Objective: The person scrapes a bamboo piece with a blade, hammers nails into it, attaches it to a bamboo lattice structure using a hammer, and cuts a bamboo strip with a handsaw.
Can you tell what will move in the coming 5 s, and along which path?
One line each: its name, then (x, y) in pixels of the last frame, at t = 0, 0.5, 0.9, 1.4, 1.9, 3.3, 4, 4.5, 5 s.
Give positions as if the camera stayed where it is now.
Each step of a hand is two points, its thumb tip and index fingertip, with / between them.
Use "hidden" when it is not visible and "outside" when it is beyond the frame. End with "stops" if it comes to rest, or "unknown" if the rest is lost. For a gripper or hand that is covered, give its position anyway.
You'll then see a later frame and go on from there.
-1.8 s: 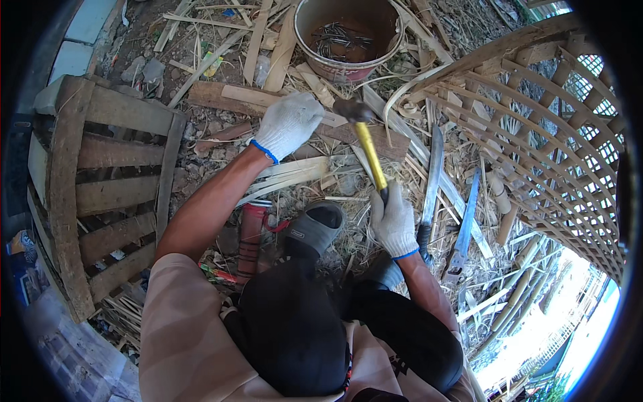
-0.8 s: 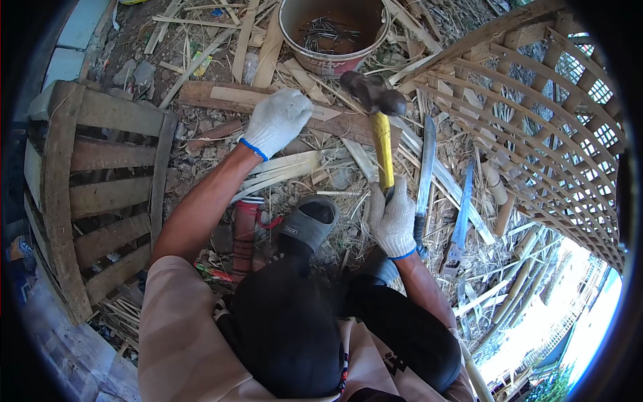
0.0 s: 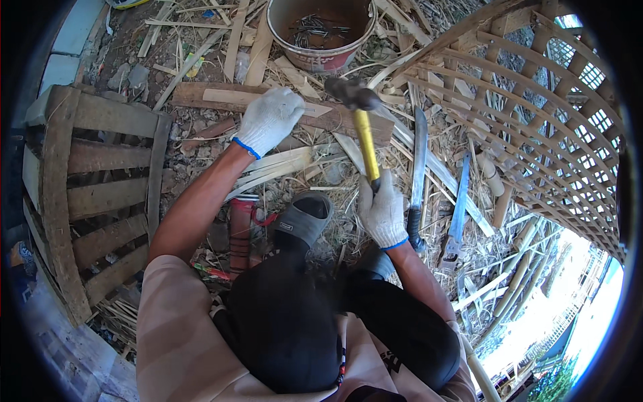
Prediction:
yellow-handled hammer: (366, 139) (346, 144) (342, 142) (341, 142) (350, 137) (341, 134) (362, 171) (357, 177) (355, 176)
short flat bamboo strip: (253, 99) (250, 103) (251, 103) (253, 103) (252, 104) (255, 105) (252, 107) (259, 81) (253, 107)
left hand: (301, 112)/(297, 113) (299, 112)/(293, 109) (300, 110)/(296, 105) (303, 114)/(303, 109) (303, 114)/(302, 112) (308, 115)/(307, 110) (303, 119)/(302, 107) (217, 41)/(216, 44) (210, 103)/(200, 118)
right hand: (361, 183)/(373, 182) (355, 187)/(366, 186) (352, 185)/(362, 184) (351, 184)/(361, 184) (357, 184)/(366, 183) (358, 182)/(370, 178) (368, 211)/(372, 208) (363, 215)/(369, 219) (361, 215)/(365, 218)

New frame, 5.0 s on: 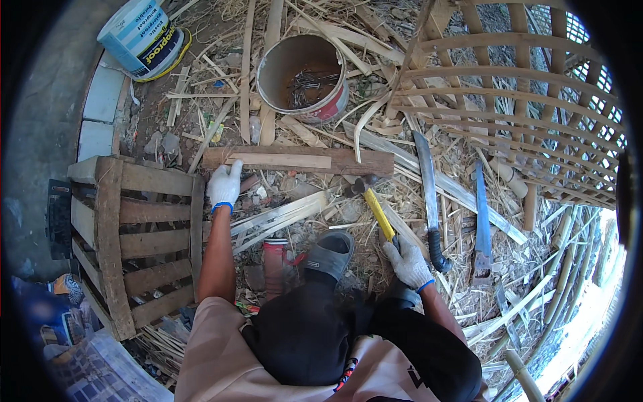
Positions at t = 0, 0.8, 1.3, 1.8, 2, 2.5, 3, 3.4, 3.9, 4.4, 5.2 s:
yellow-handled hammer: (377, 209) (379, 218) (381, 227) (383, 228) (383, 229) (385, 228) (379, 224) (382, 219) (384, 211) (379, 206) (367, 184)
small metal nail: hidden hidden hidden hidden hidden hidden hidden (309, 69) (315, 147) (316, 162) (318, 160)
left hand: (239, 161)/(233, 175) (304, 87)/(301, 89) (306, 101)/(300, 96) (311, 99)/(308, 94) (310, 82)/(310, 82) (317, 93)/(311, 92) (310, 85)/(304, 87) (313, 74)/(312, 75) (313, 149)/(311, 145) (316, 162)/(316, 163) (315, 162)/(314, 162)
right hand: (386, 246)/(393, 247) (387, 251)/(396, 257) (387, 258)/(396, 265) (390, 259)/(398, 263) (389, 259)/(398, 264) (390, 259)/(399, 263) (387, 255)/(396, 262) (388, 250)/(397, 258) (391, 246)/(395, 253) (385, 243)/(391, 237) (379, 217)/(385, 213)

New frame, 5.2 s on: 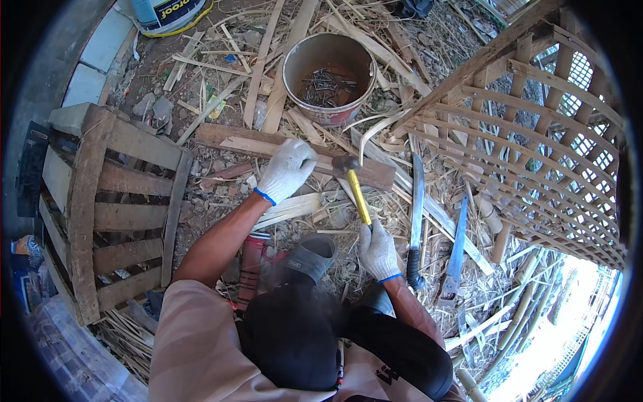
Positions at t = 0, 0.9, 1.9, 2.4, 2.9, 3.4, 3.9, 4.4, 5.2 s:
yellow-handled hammer: (357, 193) (364, 183) (356, 178) (352, 177) (355, 178) (359, 176) (362, 181) (385, 178) (361, 177)
left hand: (311, 161)/(309, 161) (311, 157)/(309, 156) (311, 157)/(315, 150) (314, 159)/(309, 158) (310, 159)/(307, 158) (311, 159)/(308, 158) (310, 159)/(306, 159) (309, 154)/(308, 155) (316, 145)/(315, 144)
right hand: (364, 228)/(369, 224) (366, 224)/(373, 223) (361, 213)/(367, 214) (359, 212)/(364, 217) (359, 213)/(364, 216) (362, 215)/(367, 218) (361, 222)/(367, 216) (372, 216)/(372, 216) (363, 214)/(366, 217)

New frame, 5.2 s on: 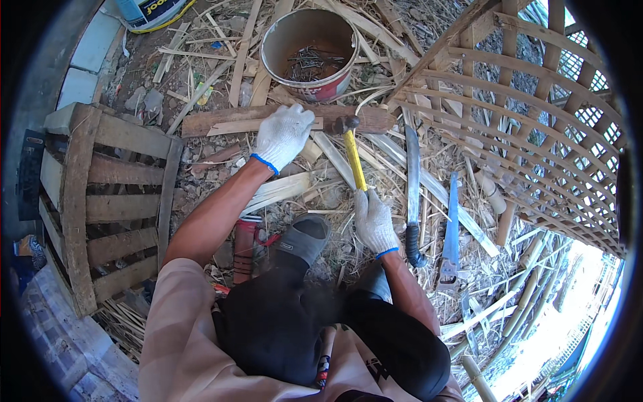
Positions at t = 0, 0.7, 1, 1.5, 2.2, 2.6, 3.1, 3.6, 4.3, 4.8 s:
yellow-handled hammer: (354, 155) (350, 156) (355, 164) (354, 172) (361, 148) (347, 146) (354, 149) (343, 143) (381, 220) (398, 282)
short flat bamboo strip: (256, 126) (254, 129) (260, 130) (256, 126) (261, 126) (260, 124) (262, 124) (262, 125) (247, 128) (324, 127)
left hand: (305, 124)/(304, 122) (301, 121)/(299, 118) (303, 145)/(304, 140) (301, 126)/(299, 121) (314, 124)/(312, 122) (318, 124)/(315, 123) (317, 123)/(313, 122) (310, 125)/(311, 119) (287, 132)/(287, 117) (325, 132)/(332, 120)
right hand: (357, 193)/(361, 196) (358, 192)/(362, 199) (360, 199)/(363, 201) (358, 208)/(359, 205) (365, 190)/(368, 199) (356, 187)/(368, 190) (354, 184)/(362, 186) (352, 183)/(363, 186) (382, 256)/(382, 257) (379, 307)/(379, 310)

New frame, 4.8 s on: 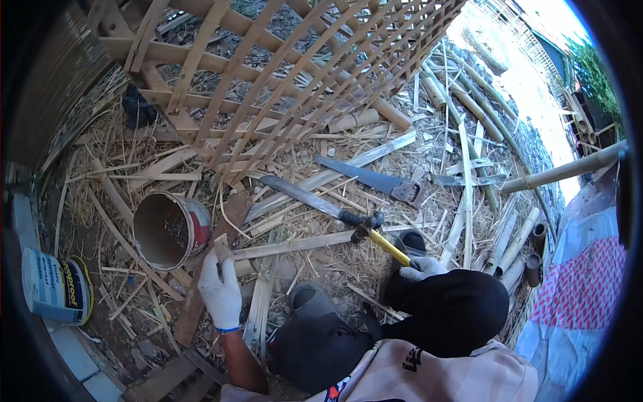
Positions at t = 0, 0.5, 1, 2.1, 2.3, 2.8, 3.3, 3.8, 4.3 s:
yellow-handled hammer: (388, 247) (390, 208) stops
short flat bamboo strip: (224, 257) (289, 205) (408, 106) (390, 69) (390, 68) (445, 93) (449, 100) (415, 74) (403, 62)
left hand: (228, 259)/(222, 248) (288, 198)/(291, 186) (414, 92)/(407, 92) (396, 83)/(395, 81) (390, 80)/(393, 78) (439, 90)/(448, 90) (442, 93)/(451, 97) (421, 75)/(416, 70) (405, 67)/(408, 69)
right hand: (402, 273)/(406, 272) (410, 226)/(415, 222) (393, 149)/(386, 138) (383, 89)/(374, 87) (390, 95)/(382, 91) (425, 97)/(419, 94) (419, 81)/(423, 78) (404, 81)/(411, 78) (396, 72)/(399, 69)

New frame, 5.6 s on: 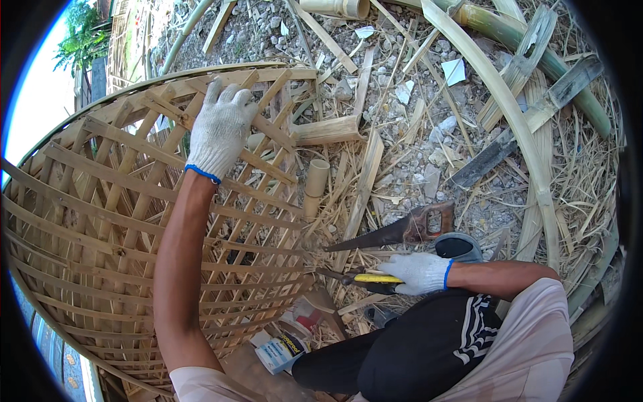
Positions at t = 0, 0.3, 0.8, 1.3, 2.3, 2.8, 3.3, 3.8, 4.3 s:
yellow-handled hammer: (380, 278) (354, 245) outside (341, 128) (311, 134) (248, 125) (253, 127) (246, 122) (240, 126)
short flat bamboo strip: (253, 120) (261, 124) (256, 129) (265, 120) (259, 121) (258, 122) (262, 129) (256, 121) (254, 116)
left hand: (244, 119)/(249, 108) (249, 118)/(255, 109) (248, 111)/(250, 107) (255, 110)/(261, 100) (248, 117)/(256, 102) (244, 121)/(252, 104) (249, 123)/(250, 106) (244, 120)/(252, 105) (199, 101)/(201, 84)
right hand: (398, 286)/(383, 271) (390, 254)/(370, 230) outside (334, 143)/(319, 151) (293, 185)/(283, 190) (261, 175)/(257, 184) (253, 184)/(250, 188) (257, 171)/(260, 173) (243, 177)/(245, 183)

